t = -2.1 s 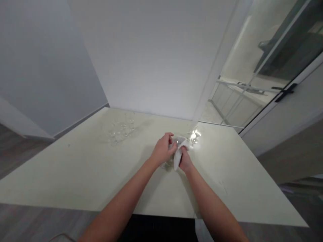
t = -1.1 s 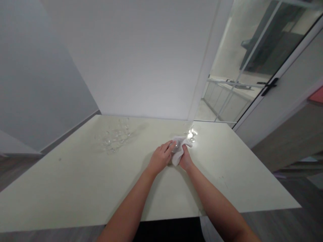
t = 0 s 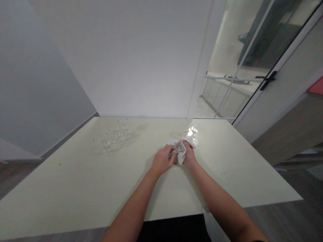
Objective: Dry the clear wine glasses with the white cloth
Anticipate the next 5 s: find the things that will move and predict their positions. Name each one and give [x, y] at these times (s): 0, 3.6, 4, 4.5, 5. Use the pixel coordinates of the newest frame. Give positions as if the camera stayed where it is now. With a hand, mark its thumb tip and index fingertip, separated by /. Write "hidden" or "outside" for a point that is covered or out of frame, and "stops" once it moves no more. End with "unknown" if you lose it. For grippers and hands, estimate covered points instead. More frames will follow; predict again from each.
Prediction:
left hand: [175, 153]/[175, 152] [177, 148]/[177, 157] [176, 148]/[178, 162] [172, 146]/[174, 161] [173, 146]/[176, 160]
right hand: [183, 142]/[182, 141] [180, 145]/[178, 147] [181, 147]/[178, 149] [175, 147]/[176, 148] [177, 145]/[176, 147]

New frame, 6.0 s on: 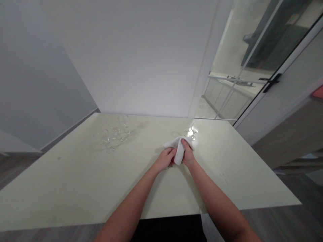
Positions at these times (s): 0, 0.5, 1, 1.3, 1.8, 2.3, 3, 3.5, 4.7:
white cloth: [179, 149] [179, 149] [181, 150] [182, 151] [180, 148] [179, 150] [171, 162] [171, 173] [177, 159]
left hand: [178, 148]/[177, 156] [176, 146]/[177, 156] [176, 147]/[177, 159] [175, 146]/[176, 160] [176, 148]/[176, 158] [172, 145]/[171, 142] [165, 143]/[164, 138] [171, 154]/[174, 142] [177, 152]/[170, 143]

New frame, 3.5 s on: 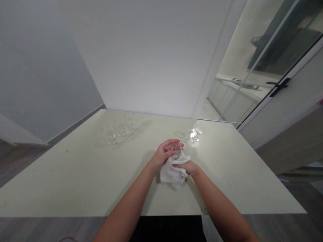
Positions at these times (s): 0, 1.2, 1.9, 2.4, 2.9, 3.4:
white cloth: [174, 171] [180, 158] [175, 172] [178, 161] [182, 155] [179, 154]
clear wine glass: [176, 153] [172, 150] [175, 155] [173, 149] [171, 148] [170, 150]
left hand: [176, 153]/[178, 142] [181, 151]/[174, 142] [179, 156]/[178, 149] [180, 151]/[175, 142] [176, 146]/[168, 134] [177, 149]/[168, 134]
right hand: [170, 164]/[167, 157] [165, 158]/[166, 150] [167, 169]/[165, 164] [167, 158]/[166, 154] [170, 152]/[168, 148] [177, 145]/[174, 145]

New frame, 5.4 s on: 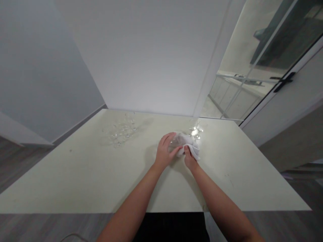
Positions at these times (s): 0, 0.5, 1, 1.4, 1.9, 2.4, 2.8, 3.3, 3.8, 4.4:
white cloth: [187, 145] [186, 146] [184, 147] [184, 148] [183, 149] [181, 147] [185, 144] stops
left hand: [181, 148]/[176, 134] [178, 148]/[180, 137] [177, 150]/[182, 139] [177, 150]/[182, 140] [177, 150]/[181, 140] [175, 149]/[179, 138] [175, 148]/[178, 138] [174, 148]/[177, 138] [170, 140]/[167, 133] [164, 137]/[164, 134]

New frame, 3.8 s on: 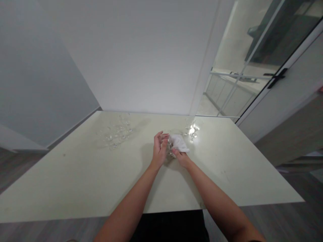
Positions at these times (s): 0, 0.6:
left hand: [166, 140]/[163, 133] [159, 137]/[160, 135]

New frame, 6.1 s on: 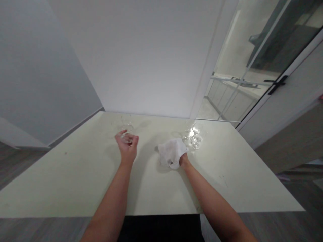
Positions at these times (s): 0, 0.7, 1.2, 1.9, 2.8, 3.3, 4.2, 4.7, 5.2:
white cloth: [171, 153] [180, 146] [169, 149] [167, 148] [166, 153] [174, 149] [176, 146] [176, 148] [174, 152]
clear wine glass: [126, 139] [169, 149] [162, 150] [162, 150] [164, 153] [169, 151] [169, 151] [169, 150] [169, 152]
left hand: [138, 136]/[127, 132] [169, 152]/[168, 140] [160, 150]/[160, 140] [161, 151]/[160, 143] [160, 152]/[164, 143] [166, 157]/[169, 148] [171, 158]/[168, 147] [172, 154]/[169, 149] [169, 147]/[169, 157]
right hand: [176, 153]/[173, 145] [174, 152]/[173, 142] [170, 160]/[172, 141] [167, 166]/[164, 147] [170, 160]/[168, 161] [168, 153]/[172, 143] [171, 150]/[172, 146] [175, 147]/[177, 144] [174, 147]/[173, 146]

